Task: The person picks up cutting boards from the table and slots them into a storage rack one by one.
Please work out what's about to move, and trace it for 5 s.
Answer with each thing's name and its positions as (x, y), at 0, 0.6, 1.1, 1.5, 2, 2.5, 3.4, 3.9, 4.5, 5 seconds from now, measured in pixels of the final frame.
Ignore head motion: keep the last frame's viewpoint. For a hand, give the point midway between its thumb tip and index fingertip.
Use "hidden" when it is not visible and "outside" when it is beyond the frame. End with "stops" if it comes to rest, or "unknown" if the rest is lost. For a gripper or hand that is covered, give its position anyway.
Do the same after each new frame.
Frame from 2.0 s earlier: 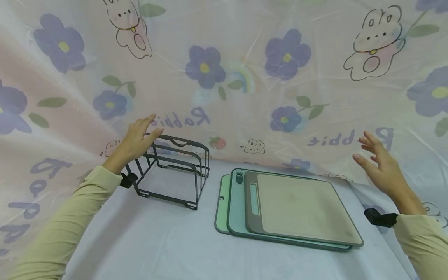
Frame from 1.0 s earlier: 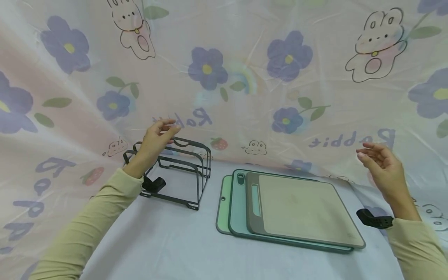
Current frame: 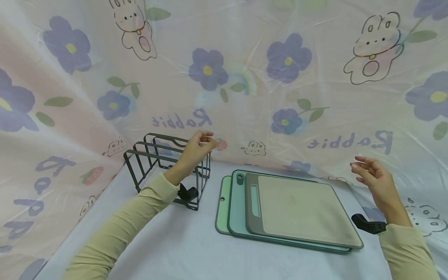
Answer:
left hand: (217, 138) (226, 150) (230, 158) (233, 165) (236, 171) (239, 177) (246, 188) (250, 194) (254, 198) (253, 200)
right hand: (358, 165) (357, 173) (358, 181) (355, 186) (353, 190) (352, 196) (354, 209) (352, 216) stops

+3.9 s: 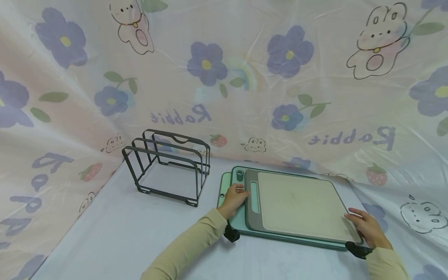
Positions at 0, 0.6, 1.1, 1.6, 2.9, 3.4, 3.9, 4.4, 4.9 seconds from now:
beige cutting board with gray handle: (300, 205) (300, 205) (300, 204) (300, 204) (296, 201) (295, 199) (295, 196) (296, 195) (298, 191)
left hand: (250, 191) (254, 195) (253, 197) (252, 196) (245, 189) (243, 186) (243, 182) (243, 179) (243, 172)
right hand: (352, 213) (351, 217) (350, 215) (348, 216) (347, 207) (351, 204) (356, 201) (357, 202) (360, 202)

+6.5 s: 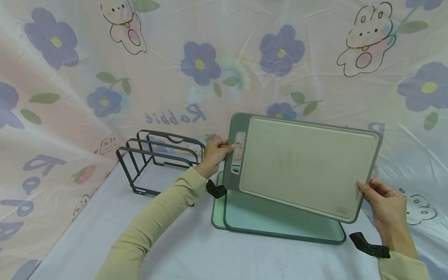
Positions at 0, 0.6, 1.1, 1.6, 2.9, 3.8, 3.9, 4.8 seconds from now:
beige cutting board with gray handle: (300, 165) (301, 153) (299, 143) (295, 135) (253, 122) (227, 116) (224, 116) (200, 119)
left hand: (236, 145) (233, 131) (229, 122) (223, 116) (191, 103) (167, 101) (164, 101) (144, 106)
right hand: (366, 183) (366, 172) (361, 165) (353, 156) (308, 140) (282, 132) (280, 131) (254, 131)

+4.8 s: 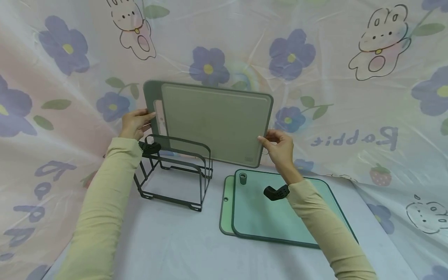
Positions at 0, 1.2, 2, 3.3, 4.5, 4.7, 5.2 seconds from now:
beige cutting board with gray handle: (208, 123) (192, 124) (184, 127) (173, 134) (172, 144) stops
left hand: (152, 111) (137, 111) (132, 116) (119, 127) (118, 142) stops
right hand: (263, 136) (245, 137) (237, 140) (227, 142) (226, 145) (226, 146) (226, 149)

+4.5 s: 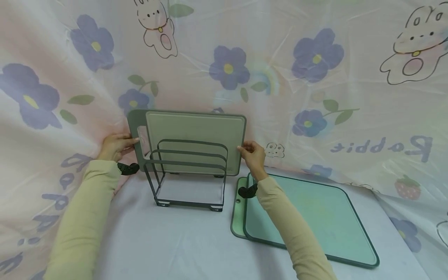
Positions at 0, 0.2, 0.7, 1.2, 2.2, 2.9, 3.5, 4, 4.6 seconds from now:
left hand: (138, 138) (139, 138) (139, 138) (139, 141) (132, 148) (129, 147) (129, 146) (131, 138) (142, 129)
right hand: (242, 146) (242, 147) (241, 150) (240, 154) (235, 152) (237, 152) (244, 148) (253, 141) (271, 136)

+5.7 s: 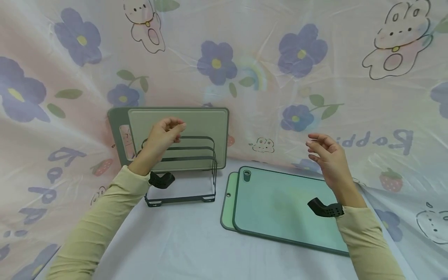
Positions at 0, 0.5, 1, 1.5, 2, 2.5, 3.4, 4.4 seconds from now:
left hand: (186, 124) (214, 131) (237, 143) (251, 153) (251, 165) (250, 174) (245, 185) (244, 188)
right hand: (312, 140) (331, 150) (352, 162) (363, 174) (362, 181) (358, 189) (355, 202) (354, 214)

